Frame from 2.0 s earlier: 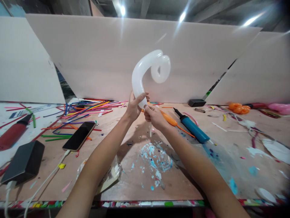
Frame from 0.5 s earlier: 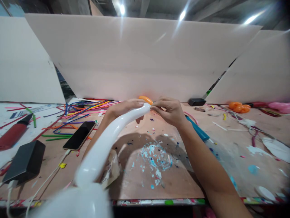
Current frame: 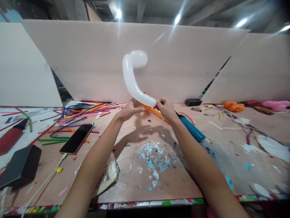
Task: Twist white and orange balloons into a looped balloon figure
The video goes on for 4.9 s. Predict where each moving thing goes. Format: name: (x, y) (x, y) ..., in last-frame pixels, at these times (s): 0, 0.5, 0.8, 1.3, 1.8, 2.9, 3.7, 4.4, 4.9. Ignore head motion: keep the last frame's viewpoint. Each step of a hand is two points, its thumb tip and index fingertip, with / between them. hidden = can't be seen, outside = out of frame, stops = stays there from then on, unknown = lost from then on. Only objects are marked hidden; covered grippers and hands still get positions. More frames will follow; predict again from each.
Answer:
white twisting balloon: (130, 79) (144, 93) (138, 96) (142, 105) (141, 103) (143, 103) (144, 94) (152, 91) (142, 98)
left hand: (146, 108)/(148, 97) (140, 90)/(140, 102) (141, 105)/(138, 100) (137, 90)/(134, 96) unknown
right hand: (155, 101)/(157, 105) (163, 95)/(163, 100) (180, 86)/(180, 94) (151, 101)/(149, 102) (146, 109)/(142, 110) (148, 103)/(150, 106) (148, 104)/(147, 106) (151, 103)/(150, 104) (149, 104)/(147, 105)

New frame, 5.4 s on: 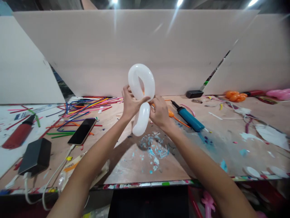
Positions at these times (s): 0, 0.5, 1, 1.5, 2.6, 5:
white twisting balloon: (145, 97) (169, 101) (172, 87) (175, 69) (142, 92) (129, 92)
cream plastic packet with orange label: (82, 171) (82, 171) (82, 171) (147, 163) (173, 160) (173, 160)
left hand: (150, 97)/(133, 86) (175, 88)/(180, 97) (169, 56)/(179, 55) (140, 155)/(142, 148) unknown
right hand: (149, 105)/(149, 106) (174, 102)/(173, 104) unknown

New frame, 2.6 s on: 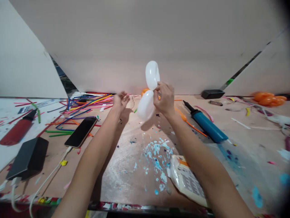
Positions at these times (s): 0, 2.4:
white twisting balloon: (150, 90) (134, 90)
right hand: (155, 92)/(153, 92) (143, 95)/(142, 99)

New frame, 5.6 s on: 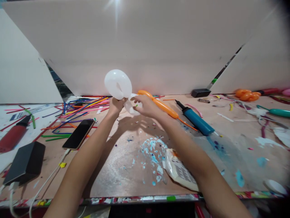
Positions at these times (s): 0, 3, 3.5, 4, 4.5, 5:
white twisting balloon: (122, 91) (129, 97) (128, 87) (127, 92) (124, 89) (125, 96)
orange twisting balloon: (155, 102) (162, 77) (149, 91) (151, 84) (152, 71) (146, 72)
left hand: (128, 97)/(125, 99) (136, 98)/(135, 93) (130, 93)/(131, 98) (131, 93)/(135, 93) (135, 96)/(134, 93) (137, 98)/(139, 99)
right hand: (134, 108)/(132, 102) (139, 96)/(136, 97) (133, 100)/(135, 100) (138, 95)/(141, 97) (131, 102)/(130, 96) (133, 103)/(132, 96)

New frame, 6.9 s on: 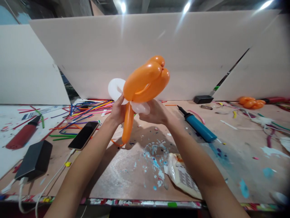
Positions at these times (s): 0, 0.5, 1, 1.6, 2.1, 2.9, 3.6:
white twisting balloon: (119, 91) (128, 91) (117, 89) (113, 99) (112, 99) (112, 93) (132, 113)
orange twisting balloon: (143, 85) (124, 124) (142, 93) (145, 81) (140, 80) (139, 78) (146, 88)
right hand: (140, 112)/(136, 105) (142, 117)/(135, 102) (136, 101)/(133, 99) (136, 103)/(141, 110) (134, 107)/(135, 110) (142, 102)/(140, 105) (142, 104)/(144, 105)

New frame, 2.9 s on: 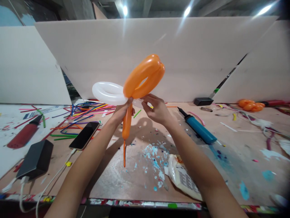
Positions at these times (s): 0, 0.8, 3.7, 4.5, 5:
white twisting balloon: (114, 94) (134, 114) (143, 121) (136, 141) (141, 97)
orange twisting balloon: (141, 81) (148, 90) (125, 98) (119, 110) (153, 129)
left hand: (133, 96)/(133, 107) (132, 108)/(134, 113) unknown
right hand: (144, 103)/(142, 106) (143, 105)/(145, 106) (143, 103)/(142, 106) (145, 107)/(148, 114) (146, 105)/(148, 111)

